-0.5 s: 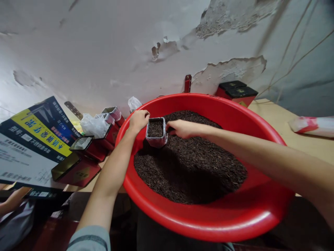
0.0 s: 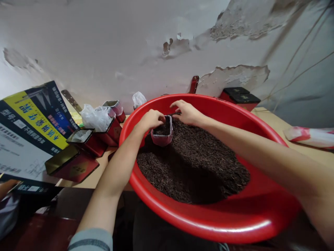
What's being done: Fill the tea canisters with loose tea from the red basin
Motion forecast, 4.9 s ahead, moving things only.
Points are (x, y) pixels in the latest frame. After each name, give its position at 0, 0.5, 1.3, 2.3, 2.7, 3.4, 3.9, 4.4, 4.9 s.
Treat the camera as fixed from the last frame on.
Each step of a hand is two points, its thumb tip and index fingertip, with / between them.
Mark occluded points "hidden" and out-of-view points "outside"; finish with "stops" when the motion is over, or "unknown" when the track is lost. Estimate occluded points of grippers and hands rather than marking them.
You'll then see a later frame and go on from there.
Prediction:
left hand: (160, 123)/(165, 122) (161, 124)/(166, 125) (158, 122)/(160, 120) (162, 129)/(162, 125) (157, 116)/(160, 116) (159, 124)/(164, 124) (162, 127)/(164, 124) (165, 126)/(168, 126) (167, 123)/(169, 122)
right hand: (172, 116)/(169, 108) (196, 162)/(187, 154) (168, 120)/(162, 115) (192, 162)/(186, 149) (172, 132)/(166, 131) (192, 161)/(188, 163) (180, 131)/(177, 129) (186, 143)/(181, 145) (177, 116)/(171, 114)

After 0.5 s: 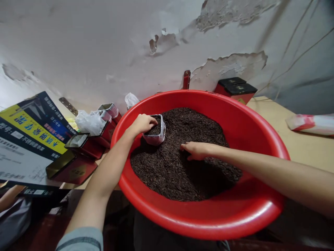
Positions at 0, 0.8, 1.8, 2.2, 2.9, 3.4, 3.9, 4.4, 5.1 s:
left hand: (152, 124)/(157, 124) (149, 122)/(151, 120) (154, 129)/(154, 125) (147, 117)/(151, 116) (150, 124)/(156, 124) (152, 127)/(155, 124) (156, 125)/(159, 125) (157, 123)/(160, 121) (155, 122)/(162, 122)
right hand: (189, 159)/(181, 151) (157, 120)/(152, 115) (183, 160)/(178, 147) (161, 132)/(156, 131) (184, 159)/(181, 161) (169, 130)/(167, 128) (176, 141)/(172, 144) (166, 115)/(161, 114) (188, 153)/(183, 156)

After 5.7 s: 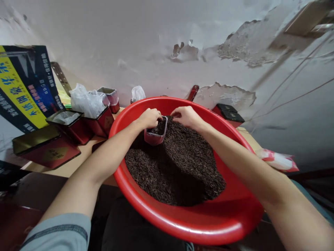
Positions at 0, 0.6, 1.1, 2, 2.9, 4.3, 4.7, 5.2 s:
white plastic liner bag: (156, 130) (156, 130) (156, 130) (156, 130) (156, 130) (156, 130) (162, 135) (160, 124)
left hand: (156, 120)/(162, 121) (155, 112)/(162, 113) (152, 113)/(158, 116) (150, 107)/(156, 109) (156, 116)/(154, 117) (169, 122)/(166, 110) (171, 126)/(163, 109) (160, 125)/(153, 100)
right hand: (174, 120)/(168, 118) (191, 176)/(183, 173) (164, 119)/(160, 115) (189, 166)/(184, 171) (179, 138)/(175, 135) (173, 129)/(169, 128) (194, 134)/(191, 129) (193, 139)/(189, 133)

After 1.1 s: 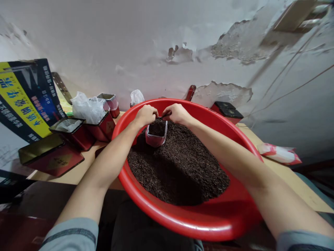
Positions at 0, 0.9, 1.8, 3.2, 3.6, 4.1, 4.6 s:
red rectangular tea canister: (156, 135) (156, 135) (156, 135) (156, 135) (161, 137) (160, 128) (188, 131)
white plastic liner bag: (157, 132) (157, 132) (157, 132) (157, 132) (164, 136) (162, 125) (189, 127)
left hand: (153, 115)/(158, 117) (150, 109)/(156, 110) (156, 118)/(155, 118) (170, 122)/(165, 111) (171, 127)/(163, 110) (161, 126)/(152, 103) (184, 131)/(195, 99)
right hand: (164, 120)/(160, 117) (192, 165)/(188, 170) (181, 138)/(176, 135) (174, 130)/(170, 128) (195, 133)/(191, 128) (194, 138)/(190, 132) (202, 135)/(202, 133)

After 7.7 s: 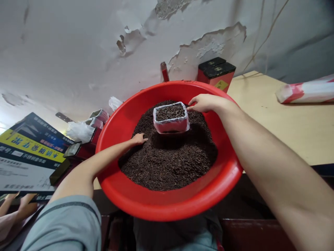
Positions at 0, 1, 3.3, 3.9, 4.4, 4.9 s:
red rectangular tea canister: (171, 121) (171, 121) (171, 121) (173, 136) (162, 137) (162, 157)
white plastic liner bag: (171, 118) (171, 118) (173, 105) (162, 111) (155, 128) (149, 142)
left hand: (149, 141)/(146, 139) (168, 107)/(175, 102) (167, 109)/(173, 104) (181, 137)/(154, 114) (147, 139)/(162, 118) (142, 129)/(141, 128)

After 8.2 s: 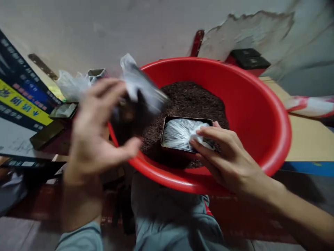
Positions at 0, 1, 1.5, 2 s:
red rectangular tea canister: (185, 142) (210, 153) hidden hidden
black canister lid: (137, 105) (174, 142) hidden hidden
left hand: (152, 146)/(152, 94) (190, 160)/(216, 128) unknown
right hand: (202, 154)/(188, 144) (255, 154)/(266, 121) unknown

